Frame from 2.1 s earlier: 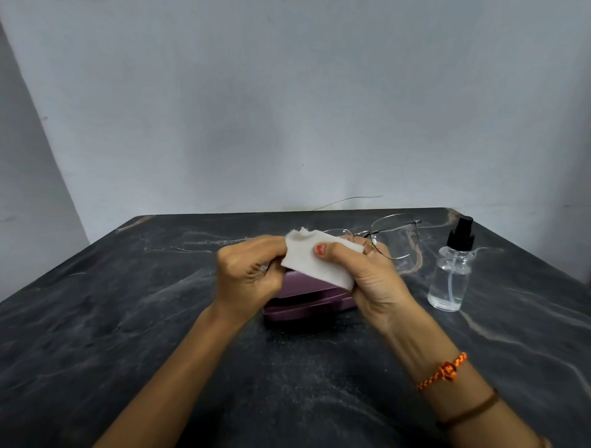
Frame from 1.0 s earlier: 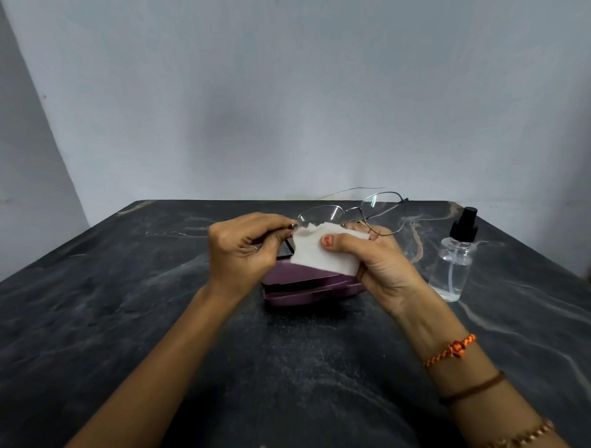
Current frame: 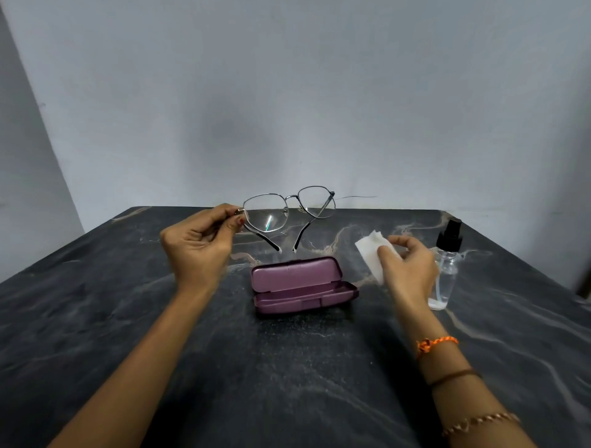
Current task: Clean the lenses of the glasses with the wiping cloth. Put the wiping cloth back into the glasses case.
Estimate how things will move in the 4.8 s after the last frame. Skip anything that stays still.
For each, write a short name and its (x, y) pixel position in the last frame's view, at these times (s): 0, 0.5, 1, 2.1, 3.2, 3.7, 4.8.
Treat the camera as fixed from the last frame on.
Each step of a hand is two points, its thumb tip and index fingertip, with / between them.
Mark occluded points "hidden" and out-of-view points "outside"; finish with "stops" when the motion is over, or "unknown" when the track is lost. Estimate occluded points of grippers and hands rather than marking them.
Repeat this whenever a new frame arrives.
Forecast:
metal-framed glasses: (291, 205) (295, 211) (297, 212) (320, 229) (306, 229) (311, 235) (169, 292)
white wiping cloth: (375, 254) (371, 276) (374, 291) stops
left hand: (239, 213)/(225, 194) (243, 217)/(227, 197) (244, 215)/(227, 195) (263, 223)/(253, 206) (264, 228)/(265, 213) (263, 235)/(271, 221) (133, 273)/(128, 265)
right hand: (383, 246)/(384, 236) (379, 264)/(382, 250) (370, 233)/(361, 233) (363, 208)/(346, 214) (355, 214)/(333, 221) (355, 223)/(343, 232) (222, 272)/(214, 286)

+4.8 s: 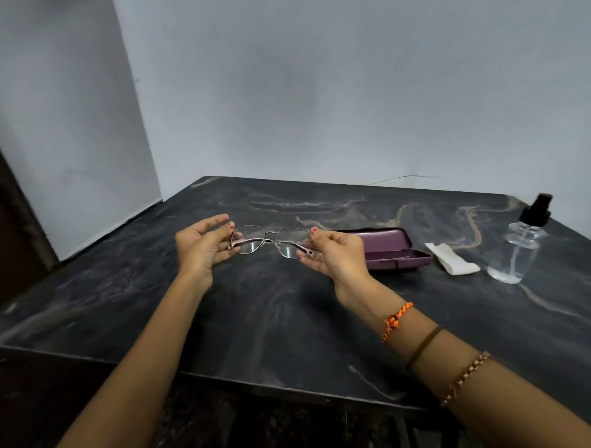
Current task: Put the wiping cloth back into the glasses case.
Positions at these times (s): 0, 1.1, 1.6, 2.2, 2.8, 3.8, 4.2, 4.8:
metal-framed glasses: (271, 240) (268, 262) (268, 263) (285, 260) stops
white wiping cloth: (452, 260) (452, 260) (452, 260) (452, 260) (444, 253) (445, 220) (402, 207) (395, 212)
left hand: (234, 225)/(230, 218) (223, 241)/(232, 235) (222, 240)/(229, 233) (282, 228)/(288, 209) (368, 231)/(367, 221) (377, 227)/(383, 217) (390, 179)/(386, 190) (383, 217)/(385, 215)
right hand: (310, 229)/(306, 239) (305, 249)/(303, 237) (307, 246)/(306, 230) (399, 232)/(384, 219) (442, 253)/(449, 239) (468, 216)/(461, 219) (414, 192)/(406, 196) (411, 195)/(405, 193)

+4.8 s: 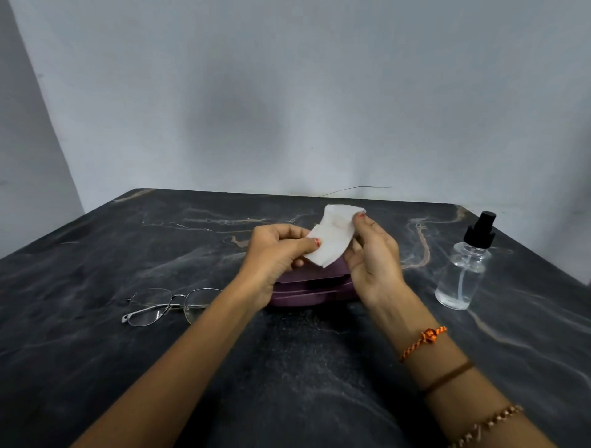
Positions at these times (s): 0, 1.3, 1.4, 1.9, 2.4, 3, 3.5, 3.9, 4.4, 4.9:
white wiping cloth: (332, 235) (323, 273) (322, 276) (321, 290) (321, 295) (320, 295) (320, 295) (320, 297) stops
purple glasses case: (311, 285) (311, 285) (311, 285) (317, 280) (318, 281) (317, 281) (318, 282) (319, 284) (323, 286) (319, 289)
left hand: (320, 241)/(320, 240) (284, 268)/(285, 259) (284, 274)/(284, 265) (279, 290)/(280, 285) (282, 297)/(283, 285) (280, 297)/(269, 276) (273, 288)/(273, 277) (264, 281)/(272, 271) (283, 279)/(274, 276) (298, 234)/(282, 224)
right hand: (352, 213)/(345, 212) (351, 263)/(361, 268) (351, 269)/(362, 272) (351, 286)/(365, 285) (352, 290)/(363, 290) (353, 295)/(371, 289) (350, 283)/(367, 286) (356, 291)/(366, 282) (346, 270)/(383, 288) (359, 232)/(358, 230)

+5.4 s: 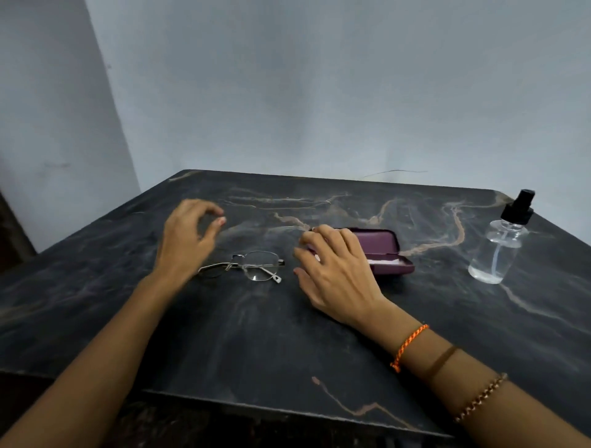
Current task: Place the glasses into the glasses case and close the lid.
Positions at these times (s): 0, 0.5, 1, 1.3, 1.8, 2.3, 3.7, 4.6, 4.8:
metal-framed glasses: (237, 265) (239, 264) (239, 267) (240, 261) (303, 227) (369, 237) (362, 261) (359, 263) (357, 263)
left hand: (221, 219)/(222, 214) (199, 247)/(206, 253) (198, 266)/(204, 259) (200, 254)/(207, 250) (258, 229)/(262, 221) (326, 240)/(330, 232) (315, 259)/(322, 248) (323, 282)/(328, 239) (325, 278)/(331, 227)
right hand: (301, 266)/(308, 256) (297, 272)/(302, 264) (288, 268)/(294, 265) (290, 265)/(297, 264) (356, 228)/(356, 228) (410, 232)/(407, 237) (402, 258)/(395, 250) (399, 260)/(391, 252) (399, 259)/(390, 254)

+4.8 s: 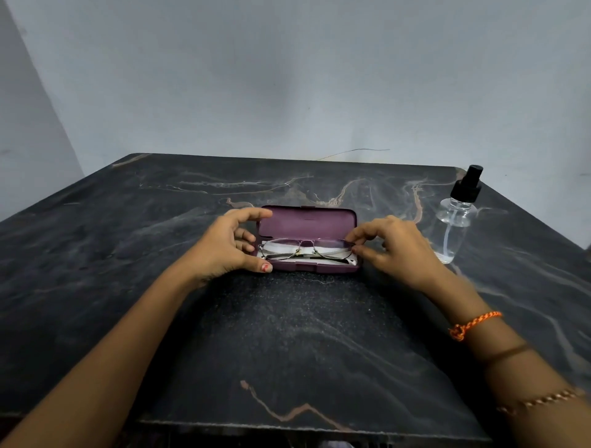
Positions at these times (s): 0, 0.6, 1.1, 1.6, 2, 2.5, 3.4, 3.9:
left hand: (272, 268)/(277, 212) (270, 269)/(274, 211) (275, 269)/(269, 197) (282, 270)/(280, 203) (280, 266)/(288, 229) (284, 271)/(291, 227) (279, 271)/(285, 236) (288, 244)/(281, 199)
right hand: (351, 244)/(343, 239) (335, 257)/(355, 202) (331, 275)/(353, 198) (334, 274)/(342, 218) (331, 272)/(322, 234) (331, 271)/(322, 234) (331, 270)/(322, 236) (332, 250)/(334, 197)

